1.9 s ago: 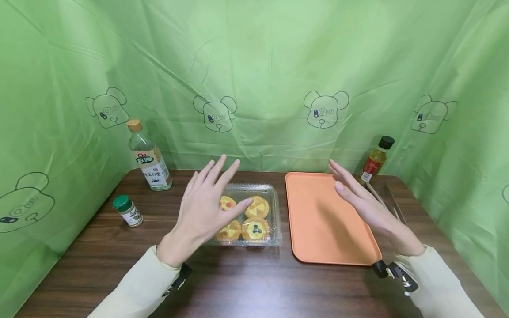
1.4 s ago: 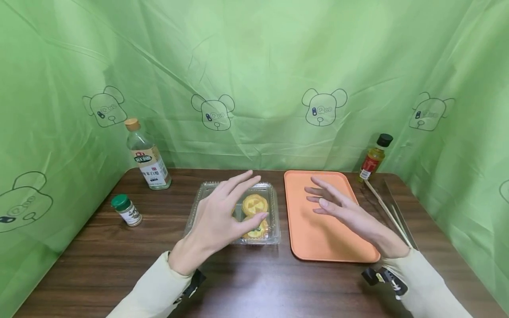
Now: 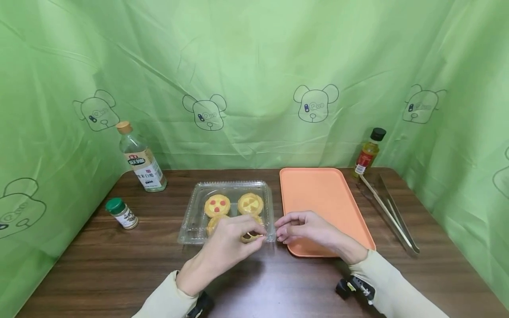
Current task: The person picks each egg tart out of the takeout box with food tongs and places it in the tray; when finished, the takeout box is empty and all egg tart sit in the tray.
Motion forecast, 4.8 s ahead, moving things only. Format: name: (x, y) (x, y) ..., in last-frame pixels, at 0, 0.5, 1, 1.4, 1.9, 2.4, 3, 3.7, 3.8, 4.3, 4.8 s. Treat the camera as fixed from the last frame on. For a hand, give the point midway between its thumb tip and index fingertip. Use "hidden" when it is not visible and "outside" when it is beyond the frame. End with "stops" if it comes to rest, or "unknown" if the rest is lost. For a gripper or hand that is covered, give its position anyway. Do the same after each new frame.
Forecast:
clear plastic takeout box: (229, 212) (228, 212) (227, 211) (228, 211) (227, 210) (228, 210) (228, 209) (228, 209) (228, 208) (235, 205) (237, 204)
left hand: (263, 239) (259, 244) (262, 242) (260, 242) (259, 240) (257, 241) (256, 230) (258, 230) (255, 230) (217, 227) (204, 230)
right hand: (278, 233) (274, 240) (273, 241) (273, 241) (274, 242) (273, 243) (273, 244) (267, 226) (268, 225) (273, 221) (274, 217)

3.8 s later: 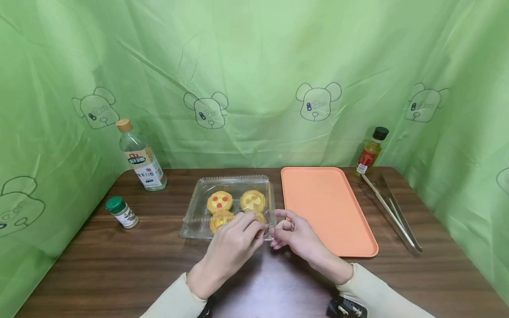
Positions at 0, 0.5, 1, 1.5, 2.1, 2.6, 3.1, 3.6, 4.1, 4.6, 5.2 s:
clear plastic takeout box: (231, 208) (238, 204) (240, 203) (238, 202) (238, 201) (240, 199) (239, 198) (239, 201) (238, 200) (239, 201) (239, 209)
left hand: (258, 229) (219, 227) (207, 229) (205, 219) (200, 210) (204, 200) unknown
right hand: (271, 224) (276, 220) (277, 217) (276, 217) (276, 221) (276, 219) (280, 218) (279, 217) (278, 225) (279, 231) (281, 242)

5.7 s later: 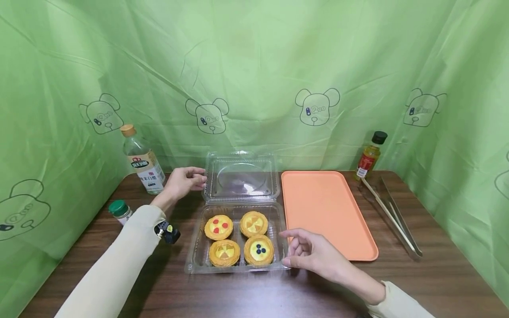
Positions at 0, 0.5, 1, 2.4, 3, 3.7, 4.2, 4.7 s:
left hand: (202, 176) (204, 183) (204, 183) (203, 210) stops
right hand: (281, 250) (282, 248) (281, 247) (282, 246) (304, 219) (368, 184) (394, 192) (395, 210)

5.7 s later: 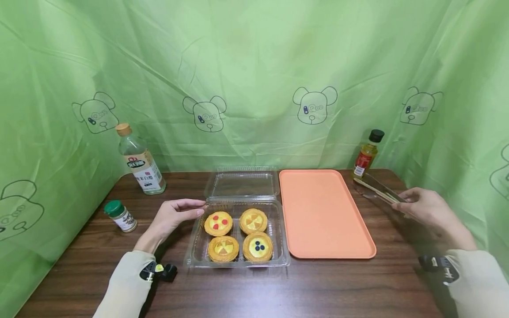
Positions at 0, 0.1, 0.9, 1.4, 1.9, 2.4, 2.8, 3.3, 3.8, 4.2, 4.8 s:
metal food tongs: (390, 195) (390, 194) (358, 176) (314, 182) (282, 195) (264, 210) (257, 218) (254, 216) (253, 217) (253, 219) (254, 221)
right hand: (400, 203) (401, 200) (373, 185) (327, 188) (294, 202) (271, 215) (264, 221) (259, 220) (261, 223) (258, 223) (254, 226)

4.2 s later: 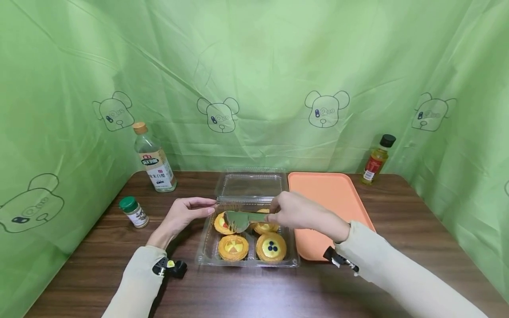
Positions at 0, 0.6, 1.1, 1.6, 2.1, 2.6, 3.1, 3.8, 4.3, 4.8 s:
metal food tongs: (266, 218) (266, 221) (270, 220) (279, 207) (301, 190) (321, 183) (329, 182) (333, 185) stops
egg tart with red berries: (227, 223) (227, 223) (230, 219) (237, 199) (260, 178) (283, 169) (295, 170) (301, 177) stops
right hand: (268, 223) (264, 226) (269, 225) (281, 210) (303, 194) (322, 185) (331, 185) (335, 188) stops

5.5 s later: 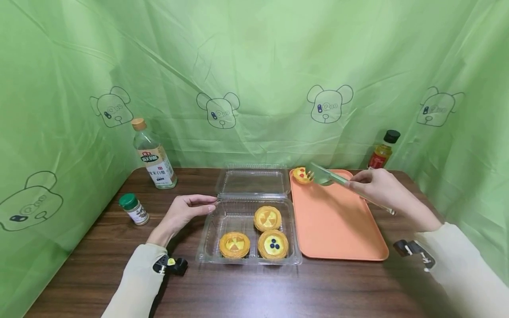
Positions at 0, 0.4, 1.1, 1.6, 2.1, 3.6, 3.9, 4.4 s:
metal food tongs: (344, 182) (332, 188) (293, 214) (281, 226) (276, 228) (270, 232) (272, 231) (280, 222)
egg tart with yellow fruit: (235, 245) (235, 245) (235, 245) (235, 245) (235, 245) (233, 247) (234, 246) (237, 231)
right hand: (348, 185) (334, 192) (299, 217) (284, 225) (279, 229) (271, 236) (273, 235) (281, 224)

